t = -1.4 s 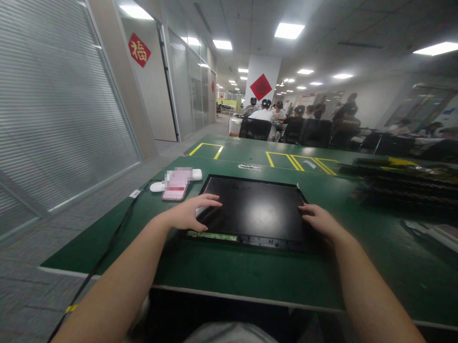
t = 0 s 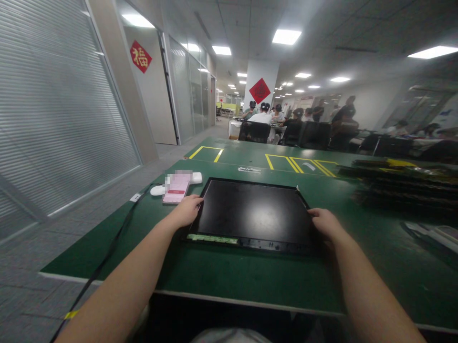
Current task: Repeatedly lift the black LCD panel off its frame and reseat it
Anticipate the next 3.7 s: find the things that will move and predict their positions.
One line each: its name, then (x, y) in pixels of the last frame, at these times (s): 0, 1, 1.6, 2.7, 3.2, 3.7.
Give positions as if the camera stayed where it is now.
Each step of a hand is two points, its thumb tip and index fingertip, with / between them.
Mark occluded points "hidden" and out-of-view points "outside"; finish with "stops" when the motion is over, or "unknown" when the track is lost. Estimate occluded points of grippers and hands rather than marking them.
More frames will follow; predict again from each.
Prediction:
left hand: (198, 207)/(207, 202) (197, 206)/(206, 200) (196, 207)/(206, 200) (202, 201)/(207, 188) (209, 204)/(205, 192) (206, 200)/(206, 188)

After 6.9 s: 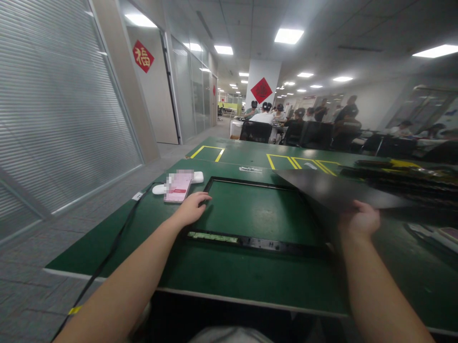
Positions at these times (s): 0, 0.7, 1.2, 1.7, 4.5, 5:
black LCD panel: hidden (343, 197) (341, 199) (340, 200) (301, 184) (266, 192)
left hand: (206, 207)/(213, 201) (201, 207)/(211, 200) (200, 207)/(210, 199) (198, 207)/(210, 199) (200, 184)/(205, 184) (198, 187)/(203, 181)

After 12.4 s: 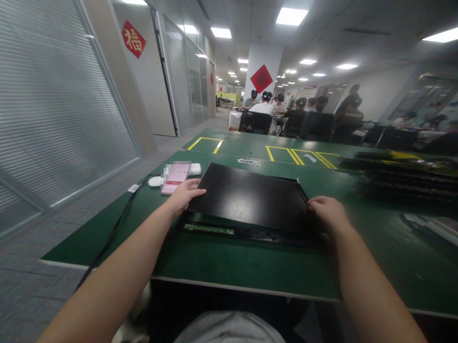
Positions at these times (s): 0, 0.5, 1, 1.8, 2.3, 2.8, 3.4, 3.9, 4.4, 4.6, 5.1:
left hand: (208, 192)/(204, 182) (207, 189)/(205, 181) (207, 187)/(205, 180) (203, 197)/(203, 195) (204, 196)/(202, 192) (204, 196)/(204, 192) (204, 196)/(204, 192) (204, 197)/(203, 193) (206, 200)/(206, 188) (208, 208)/(208, 191) (202, 224)/(215, 198)
right hand: (313, 205)/(308, 205) (312, 206)/(308, 205) (312, 204)/(307, 205) (312, 203)/(307, 204) (312, 202)/(308, 203) (312, 203)/(308, 202) (313, 204)/(309, 202) (313, 203)/(309, 202) (312, 203)/(308, 203) (312, 203)/(308, 202) (299, 209)/(292, 201)

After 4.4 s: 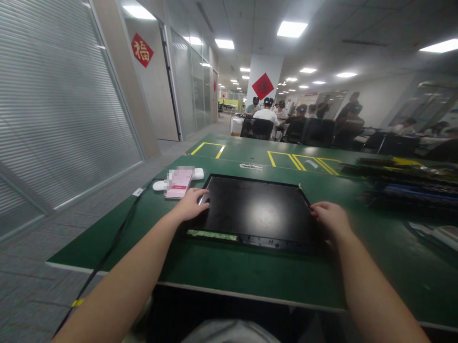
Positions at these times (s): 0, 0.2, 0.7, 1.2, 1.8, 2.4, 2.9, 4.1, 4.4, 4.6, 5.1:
left hand: (209, 204)/(209, 192) (210, 213)/(211, 196) (205, 229)/(217, 203) (205, 227)/(221, 206) (208, 224)/(218, 205) (204, 201)/(211, 196) (197, 201)/(211, 194) (198, 201)/(207, 190) (200, 199)/(208, 185) (201, 197)/(207, 184) (207, 195)/(202, 184)
right hand: (315, 209)/(311, 209) (314, 209)/(310, 208) (301, 215)/(294, 207) (302, 215)/(294, 210) (303, 212)/(296, 208) (311, 215)/(307, 211) (313, 219)/(306, 213) stops

